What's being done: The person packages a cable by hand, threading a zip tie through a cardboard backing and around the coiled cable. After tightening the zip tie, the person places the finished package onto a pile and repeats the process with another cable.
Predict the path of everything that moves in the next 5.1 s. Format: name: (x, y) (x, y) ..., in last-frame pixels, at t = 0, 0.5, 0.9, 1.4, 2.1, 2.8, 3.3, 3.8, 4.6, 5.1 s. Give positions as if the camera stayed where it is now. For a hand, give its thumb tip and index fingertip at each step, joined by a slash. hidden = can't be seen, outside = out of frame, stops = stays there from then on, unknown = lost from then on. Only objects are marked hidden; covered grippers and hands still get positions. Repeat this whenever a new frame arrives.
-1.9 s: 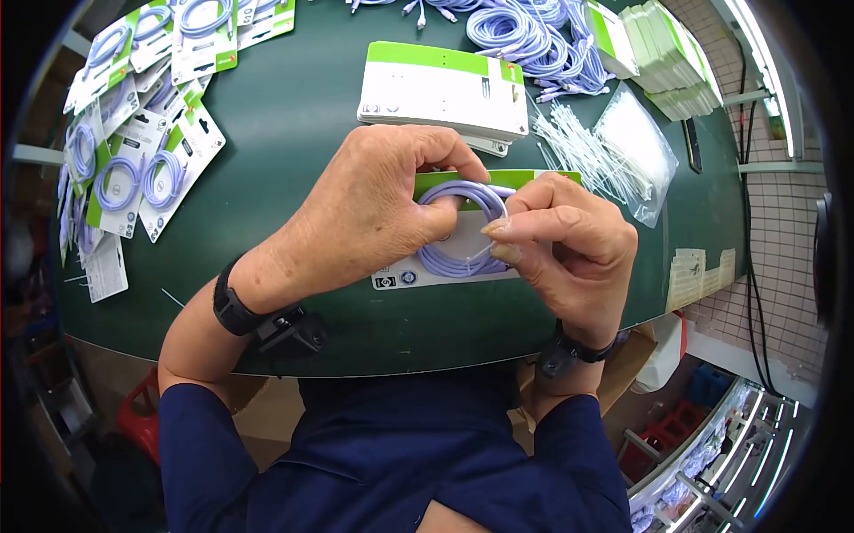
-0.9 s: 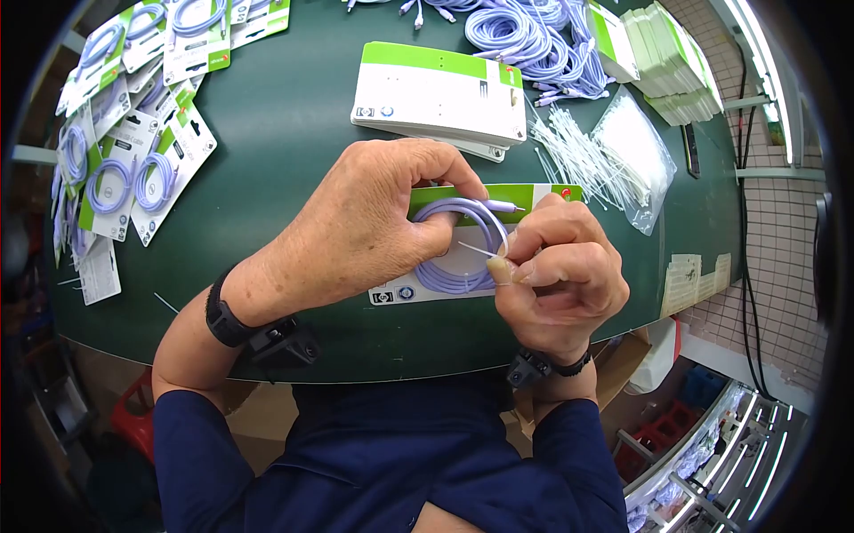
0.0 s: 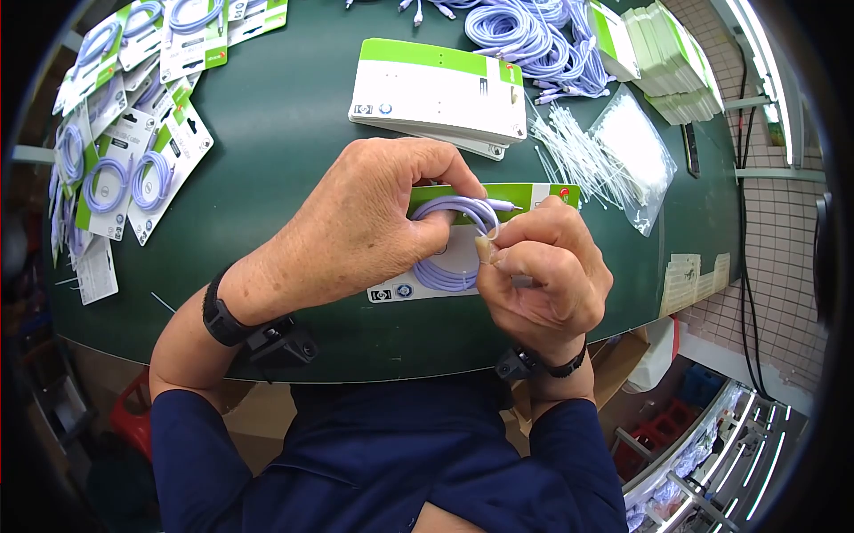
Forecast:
green and white backing card: (471, 241) (468, 243) (466, 244) (475, 251) (497, 254) (498, 272) (498, 269) (492, 270) (478, 274) (467, 266)
coiled purple cable: (454, 243) (453, 243) (452, 243) (456, 252) (464, 254) (467, 278) (468, 273) (464, 270) (444, 286) (436, 283)
white zip tie: (492, 224) (489, 224) (485, 216) (479, 220) (463, 202) (469, 238) hidden hidden (453, 238) (456, 226)
right hand: (482, 239)/(503, 257) (485, 245)/(497, 251) (478, 237)/(488, 250) (476, 253)/(475, 250) (530, 229)/(496, 177) (475, 266)/(481, 226) (477, 259)/(487, 232) (473, 242)/(487, 228) (468, 229)/(467, 223) (464, 235)/(465, 226)

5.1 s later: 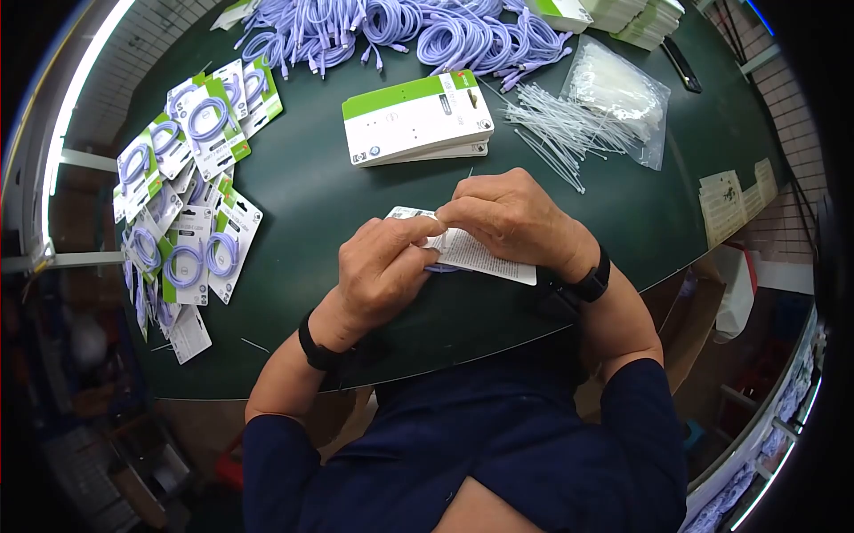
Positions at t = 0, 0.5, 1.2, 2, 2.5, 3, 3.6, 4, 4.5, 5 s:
coiled purple cable: (440, 268) (441, 268) (441, 266) (443, 269) (449, 266) (456, 259) (461, 258) (459, 256) stops
white zip tie: (442, 220) (441, 222) (448, 216) (456, 210) (449, 221) (452, 213) (454, 215) (451, 207) (446, 207) (443, 201)
left hand: (427, 254)/(423, 258) (426, 253)/(426, 256) (425, 252)/(421, 255) (429, 261)/(434, 251) (438, 265)/(440, 253) (435, 260)/(439, 248) (443, 257)/(443, 246) (443, 256)/(443, 244) (438, 258)/(437, 248) (437, 256)/(432, 248)
right hand: (453, 225)/(447, 217) (461, 225)/(447, 219) (456, 220)/(445, 218) (475, 206)/(471, 203) (449, 222)/(456, 224) (450, 216)/(458, 219) (455, 216)/(458, 219) (459, 218)/(466, 214) (453, 221)/(463, 213) (456, 209)/(462, 205)

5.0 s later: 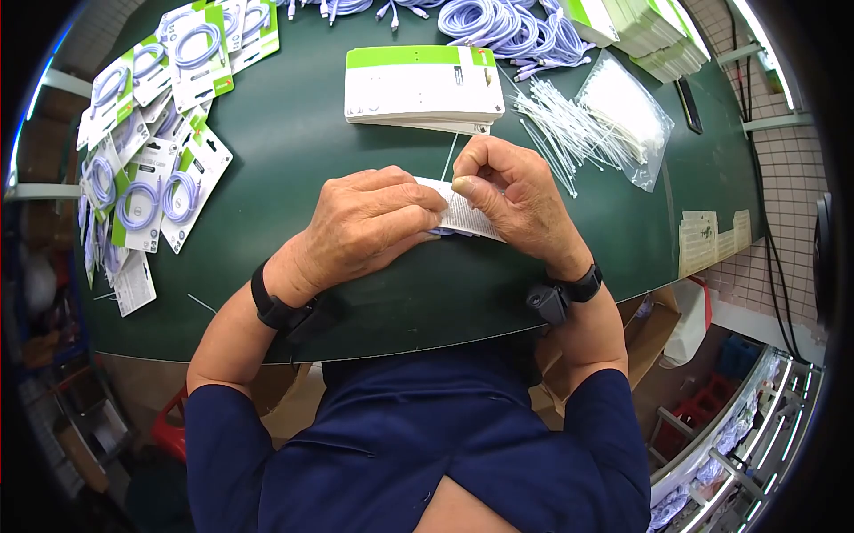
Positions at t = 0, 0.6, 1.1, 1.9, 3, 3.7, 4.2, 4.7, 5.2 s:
green and white backing card: (458, 211) (467, 216) (435, 194) (463, 209) (444, 199) (457, 207) (457, 208) (460, 207) (459, 223)
white zip tie: (446, 173) (451, 177) (457, 151) (453, 170) (447, 169) (450, 173) (452, 167) (452, 174) (453, 186)
left hand: (426, 232)/(426, 222) (429, 242)/(437, 224) (437, 244)/(439, 234) (433, 233)/(440, 226) (428, 233)/(432, 223) (435, 221)/(441, 214) (435, 225)/(436, 223) (437, 231)/(441, 225) (442, 250)/(449, 243)
right hand: (458, 185)/(465, 183) (462, 171)/(464, 176) (448, 208)/(461, 204) (477, 186)/(479, 179) (452, 220)/(461, 206) (461, 195)/(473, 189) (459, 195)/(475, 188) (470, 186)/(476, 185) (460, 194)/(467, 191)

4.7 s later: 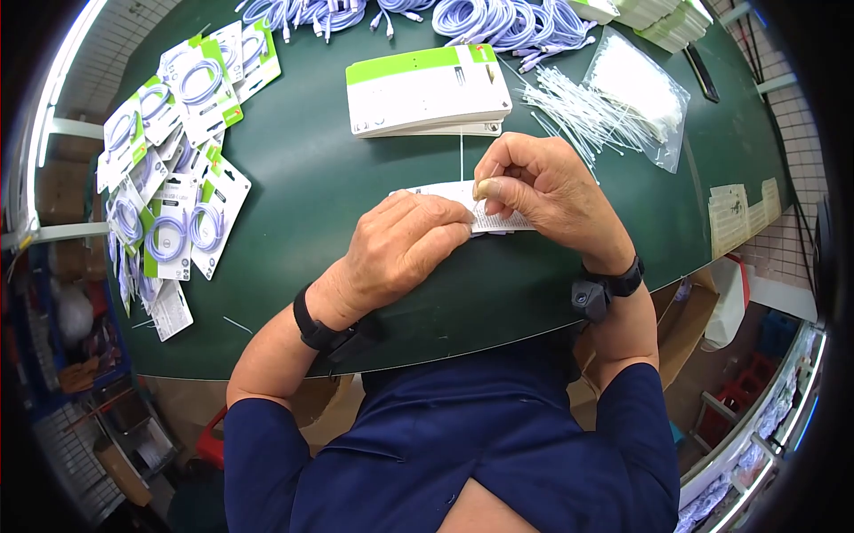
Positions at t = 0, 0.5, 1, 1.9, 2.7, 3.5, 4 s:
green and white backing card: (475, 213) (477, 229) (465, 159) (486, 125) (496, 123) (475, 140) (473, 141)
coiled purple cable: hidden hidden (443, 188) (469, 156) (486, 148) (473, 169) (468, 166)
white zip tie: (463, 180) (468, 192) (470, 169) (474, 119) (492, 110) hidden hidden
left hand: (455, 239)/(457, 234) (461, 258)/(467, 251) (420, 188)/(417, 139) (439, 132)/(447, 115) (481, 146)/(468, 68) (481, 150)/(473, 124) (470, 130)/(466, 115)
right hand: (482, 191)/(489, 189) (475, 198)/(482, 195) (556, 80)/(528, 74) (490, 158)/(485, 121) (503, 120)/(504, 79) (487, 136)/(485, 91) (489, 122)/(477, 85)

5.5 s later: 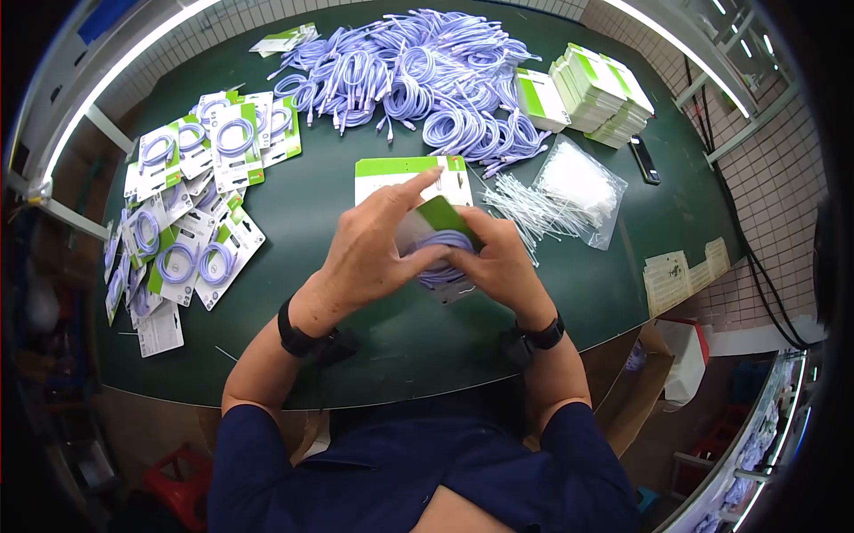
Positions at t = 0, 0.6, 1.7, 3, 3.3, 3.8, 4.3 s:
green and white backing card: (440, 247) (438, 242) (390, 171) (410, 200) (410, 205) (413, 211) (418, 213)
coiled purple cable: (443, 257) (441, 244) (402, 188) hidden hidden hidden hidden
white zip tie: hidden hidden (496, 224) (510, 229) (508, 248) (473, 272) (488, 249)
left hand: (438, 239)/(437, 177) (427, 229)/(427, 219) (372, 189)/(373, 167) (416, 225)/(414, 205) (419, 234)/(408, 222) (421, 244)/(413, 232) (419, 244)/(416, 235)
right hand: (439, 254)/(441, 207) (450, 233)/(450, 211) (502, 219)/(507, 216) (488, 219)/(485, 204) (472, 238)/(479, 223) (449, 252)/(461, 243) (454, 243)/(464, 234)

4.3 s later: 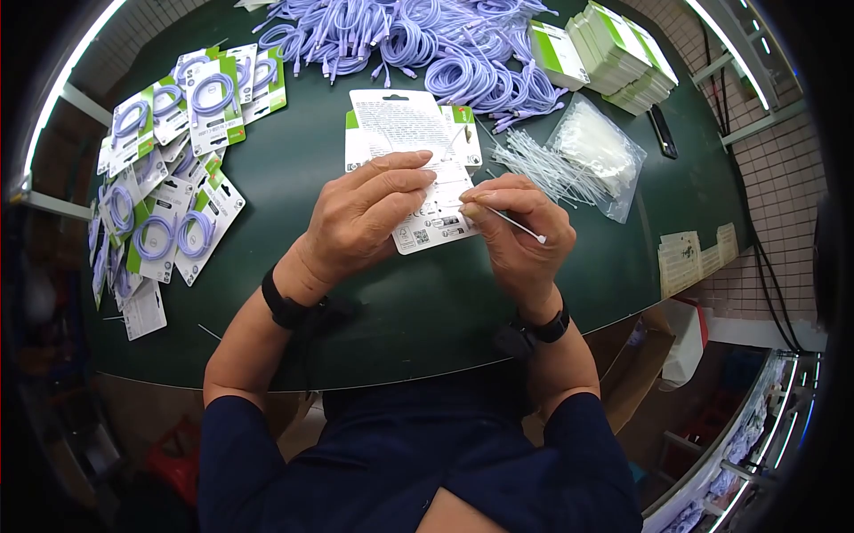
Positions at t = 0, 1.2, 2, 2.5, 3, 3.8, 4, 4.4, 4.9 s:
green and white backing card: (419, 171) (441, 232) (429, 226) (432, 226) (437, 220) (427, 213) stops
coiled purple cable: hidden hidden (429, 223) (429, 226) (436, 219) (431, 207) stops
white zip tie: (450, 149) (461, 199) hidden hidden hidden hidden hidden hidden hidden
white zip tie: (506, 219) (528, 251) hidden hidden (442, 204) (436, 213) (437, 217) (429, 222) (426, 222)
left hand: (420, 208)/(417, 198) (456, 259)/(459, 251) (404, 170)/(423, 161) (417, 183)/(430, 164) (429, 192)/(433, 166) (411, 172)/(416, 158) (410, 171)/(414, 156) (415, 175)/(419, 152) (416, 179)/(421, 157)
right hand: (463, 209)/(476, 198) (485, 272)/(490, 255) (442, 219)/(434, 212) (436, 210)/(449, 207) (446, 203)/(462, 201) (429, 235)/(450, 230) (427, 248)/(452, 244) (407, 273)/(431, 264) (401, 286)/(423, 276)

